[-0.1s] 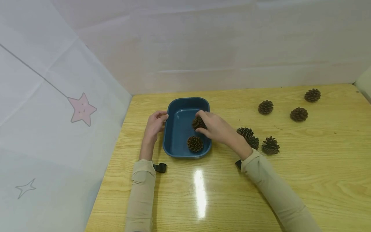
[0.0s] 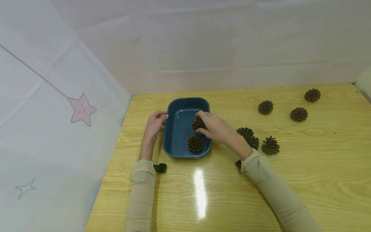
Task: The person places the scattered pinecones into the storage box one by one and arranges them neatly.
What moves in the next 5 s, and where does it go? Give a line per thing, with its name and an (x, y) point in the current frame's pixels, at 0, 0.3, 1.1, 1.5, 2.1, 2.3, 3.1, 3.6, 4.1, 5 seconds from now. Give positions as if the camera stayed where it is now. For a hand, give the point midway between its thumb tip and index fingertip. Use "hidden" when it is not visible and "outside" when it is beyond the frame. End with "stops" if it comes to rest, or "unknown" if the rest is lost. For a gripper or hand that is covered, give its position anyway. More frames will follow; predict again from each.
small brown pinecone: (199, 123) (199, 125) (200, 131) stops
right hand: (191, 124) (191, 124) (193, 131) (193, 129) (202, 120) (207, 118) (234, 103) (248, 99) (256, 99) (259, 104)

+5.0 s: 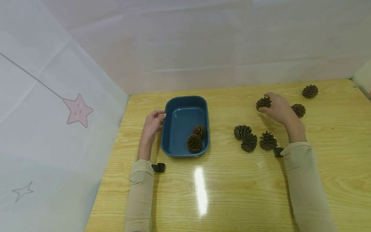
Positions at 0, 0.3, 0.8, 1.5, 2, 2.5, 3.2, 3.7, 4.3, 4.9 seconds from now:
right hand: (257, 102) (257, 104) (257, 108) (257, 106) (255, 104) (255, 101) (253, 101) (252, 99) (252, 97) (249, 97)

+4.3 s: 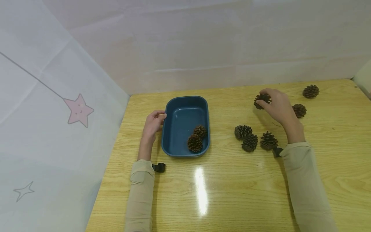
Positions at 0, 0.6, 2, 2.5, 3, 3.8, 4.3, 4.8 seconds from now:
round brown pinecone: (262, 101) (259, 101) (251, 101) (249, 101) (246, 101) (240, 101) (230, 101) (223, 102)
right hand: (253, 97) (250, 97) (243, 97) (242, 97) (239, 97) (232, 98) (223, 98) (216, 99)

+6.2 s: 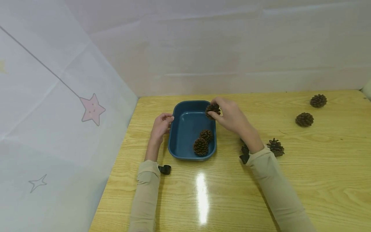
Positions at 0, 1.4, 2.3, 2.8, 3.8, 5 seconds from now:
round brown pinecone: (213, 111) (207, 118) (206, 121) (206, 123) stops
right hand: (204, 110) (198, 118) (198, 120) (198, 122) (198, 124) (245, 107)

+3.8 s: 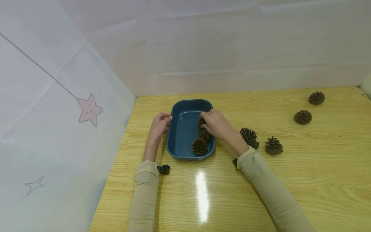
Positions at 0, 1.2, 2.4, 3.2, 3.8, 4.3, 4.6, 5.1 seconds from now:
right hand: (196, 123) (243, 105) (300, 102) (300, 108) (298, 112) stops

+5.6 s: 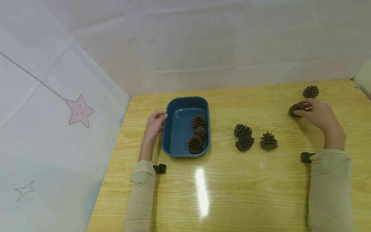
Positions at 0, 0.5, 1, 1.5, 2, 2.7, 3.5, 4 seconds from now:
oval brown pinecone: (297, 110) (297, 110) (296, 110) (294, 109) (295, 106) (295, 103) (293, 102) (290, 101)
right hand: (293, 105) (292, 106) (290, 105) (289, 104) (290, 100) (292, 97) (290, 97) (286, 95)

